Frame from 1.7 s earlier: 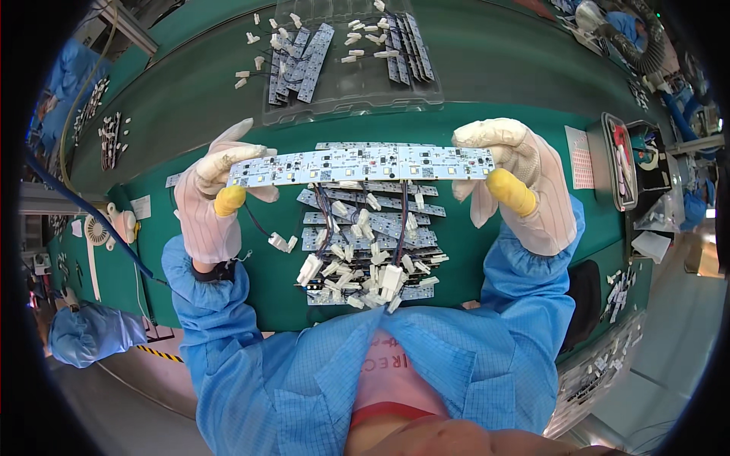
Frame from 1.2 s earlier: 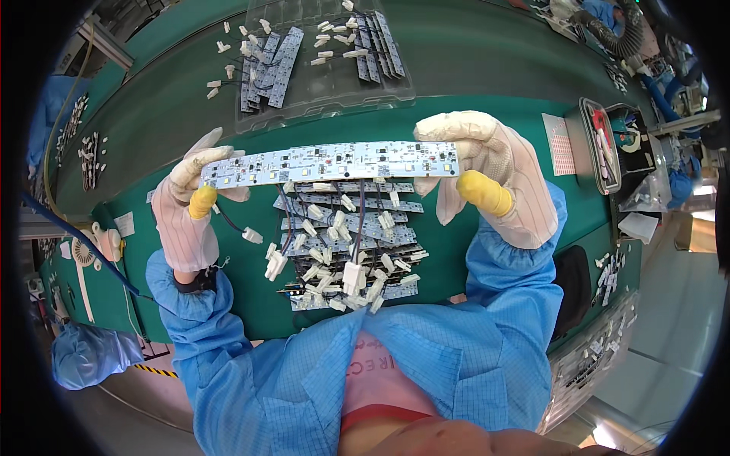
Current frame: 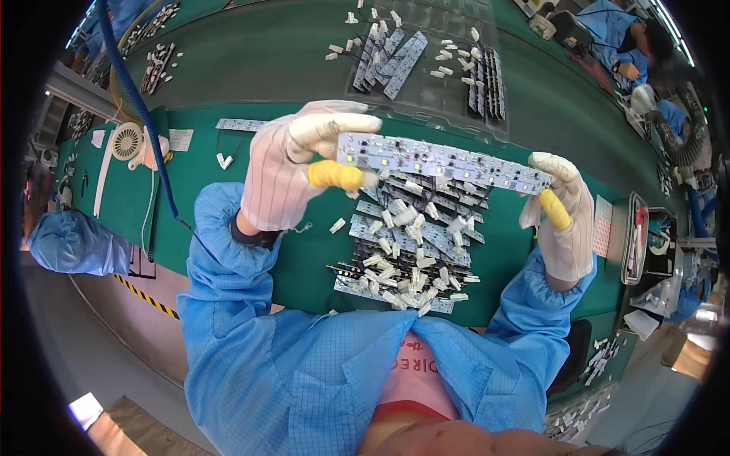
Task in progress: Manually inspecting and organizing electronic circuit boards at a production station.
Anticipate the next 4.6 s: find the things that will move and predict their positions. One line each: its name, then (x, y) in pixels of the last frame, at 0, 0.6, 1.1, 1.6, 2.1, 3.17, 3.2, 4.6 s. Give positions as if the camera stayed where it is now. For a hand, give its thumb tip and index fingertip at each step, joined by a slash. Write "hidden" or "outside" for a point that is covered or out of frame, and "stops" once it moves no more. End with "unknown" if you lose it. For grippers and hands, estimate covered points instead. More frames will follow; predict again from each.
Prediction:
white LED circuit board with wires: (449, 162) (442, 153) (451, 163) (452, 159) (438, 162) (261, 118) (263, 112) (263, 112)
left hand: (360, 166)/(362, 121) (356, 152)/(366, 111) (331, 125)/(354, 107) (350, 135)/(360, 137) (332, 127)/(339, 120) (227, 105)/(228, 100) (230, 103)/(228, 98) (381, 188)/(378, 100)
right hand: (549, 196)/(538, 158) (553, 185)/(528, 151) (559, 208)/(518, 189) (563, 187)/(523, 170) (547, 194)/(506, 184) (483, 181)/(479, 160) (486, 180)/(481, 163) (537, 164)/(532, 144)

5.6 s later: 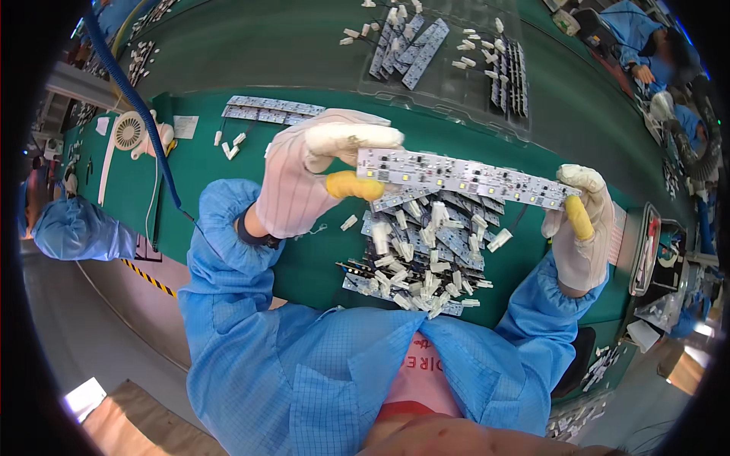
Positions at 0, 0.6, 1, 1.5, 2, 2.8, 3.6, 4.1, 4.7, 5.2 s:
white LED circuit board with wires: (468, 178) (469, 182) (474, 185) (472, 177) (463, 170) (458, 162) (460, 165) (460, 174) (447, 166) (407, 113)
left hand: (382, 198)/(392, 142) (370, 192)/(377, 132) (357, 178)/(363, 123) (350, 126)/(355, 96) (363, 161)/(366, 115) (370, 160)/(373, 115) (348, 127)/(350, 87) (351, 124)/(349, 90) (340, 143)/(339, 105) (349, 112)/(350, 91)
right hand: (576, 206)/(563, 165) (571, 218)/(563, 177) (571, 228)/(556, 189) (581, 239)/(551, 185) (573, 210)/(556, 173) (571, 205)/(553, 168) (566, 231)/(550, 179) (569, 251)/(553, 189) (532, 206)/(520, 170) (649, 251)/(651, 252)

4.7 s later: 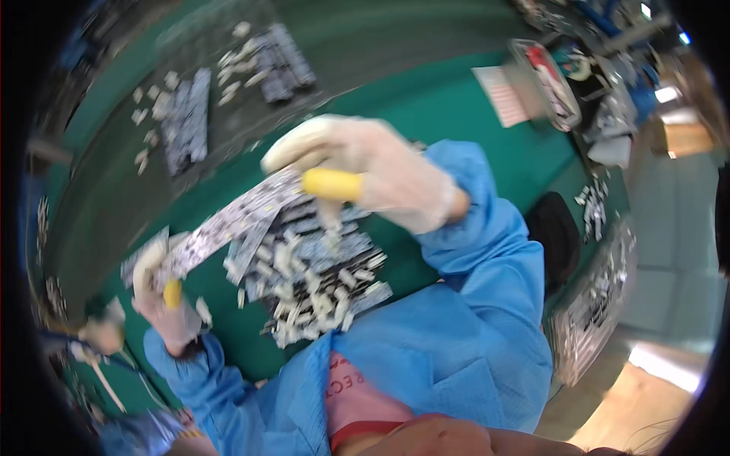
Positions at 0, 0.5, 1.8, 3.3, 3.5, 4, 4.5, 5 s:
white LED circuit board with wires: (228, 222) (204, 188) (203, 189) (239, 153) (239, 153) (211, 163) (216, 211) (192, 202)
pink-handled brush: hidden hidden hidden (321, 107) (325, 100) (473, 21) (565, 92) (557, 92)
left hand: (167, 269)/(151, 240) (160, 239)/(158, 213) (163, 235)/(167, 211) (217, 187)/(215, 171) (217, 187)/(215, 171) (180, 214)/(179, 192) (172, 271)/(162, 235) (160, 256)/(154, 229)
right hand: (304, 193)/(283, 164) (554, 80)/(557, 78) (581, 87)/(585, 82) (357, 103)/(339, 93) (355, 101)/(336, 92) (488, 46)/(482, 32) (565, 95)/(568, 93) (548, 101)/(553, 95)

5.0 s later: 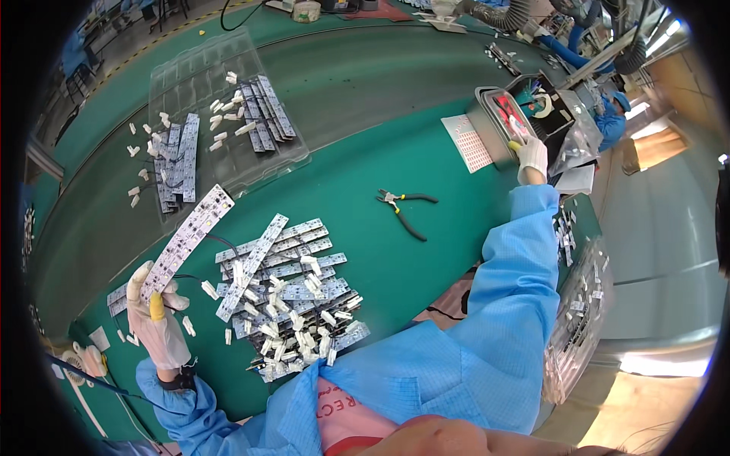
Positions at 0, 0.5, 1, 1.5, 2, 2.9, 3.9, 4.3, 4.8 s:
white LED circuit board with wires: (184, 241) (187, 231) (205, 237) (236, 247) (240, 248) (235, 252) (241, 236) (240, 237) (223, 236)
left hand: (154, 287)/(147, 262) (156, 280)/(151, 257) (169, 289)/(166, 260) (214, 290)/(181, 243) (202, 294)/(183, 259) (199, 308)/(180, 267) (178, 288)/(187, 272) (169, 271)/(171, 258) (148, 263)/(172, 240)
right hand: (511, 141)/(516, 135) (497, 124)/(506, 120) (466, 100)/(475, 88) (320, 154)/(281, 189) (344, 155)/(292, 189) (353, 143)/(291, 188) (313, 180)/(299, 186) (322, 202)/(307, 218) (310, 206)/(302, 230)

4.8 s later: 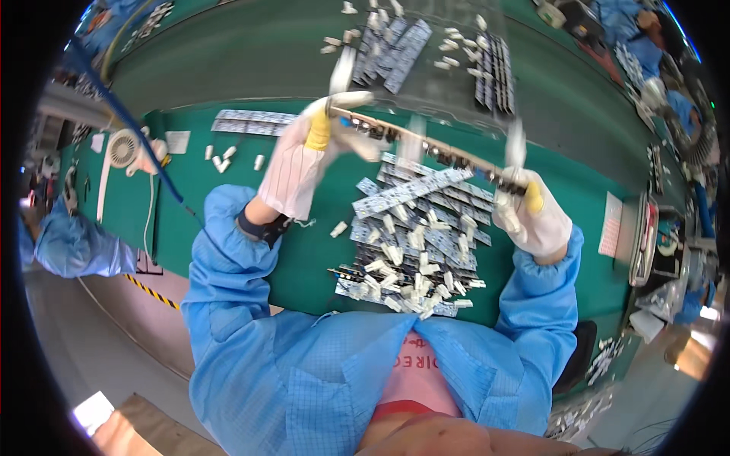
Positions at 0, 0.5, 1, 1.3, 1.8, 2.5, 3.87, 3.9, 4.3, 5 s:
white LED circuit board with wires: (431, 148) (266, 109) stops
white LED circuit board with wires: (412, 190) (412, 188) (442, 170) (441, 167) (443, 175) (453, 177) (445, 167) (444, 166) (437, 172) (434, 168)
left hand: (334, 111)/(364, 110) (227, 100)/(227, 91) (380, 200)/(388, 134) (381, 190)/(380, 147) (369, 192)/(372, 143) (345, 173)/(353, 122) (343, 158)/(349, 113) (344, 159)/(349, 114) (364, 180)/(370, 134) (363, 178)/(368, 132)
right hand: (534, 191)/(502, 201) (466, 180)/(461, 159) (545, 172)/(537, 152) (556, 177)/(533, 154) (562, 192)/(545, 164) (543, 209)/(539, 180) (554, 212)/(530, 168) (552, 210)/(530, 167) (546, 194)/(532, 161) (547, 192)/(528, 163)

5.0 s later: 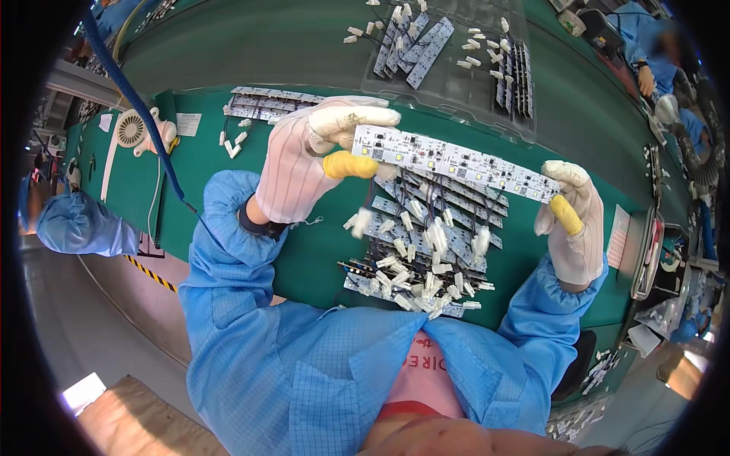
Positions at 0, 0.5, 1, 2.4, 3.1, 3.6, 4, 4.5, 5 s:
white LED circuit board with wires: (460, 163) (453, 160) (459, 151) (299, 100) (271, 112) stops
left hand: (384, 168)/(391, 121) (367, 116)/(371, 85) (352, 134)/(363, 110) (266, 101)/(286, 87) (399, 167)/(408, 103) (407, 192)/(405, 147) (393, 190)/(399, 137) (392, 197)/(400, 144) (385, 186)/(390, 141)
right hand: (565, 197)/(546, 167) (556, 230)/(535, 183) (564, 191)/(532, 173) (505, 184)/(505, 159) (523, 192)/(521, 174) (580, 181)/(567, 139) (570, 180)/(558, 158) (578, 192)/(561, 169) (578, 205)/(560, 174)

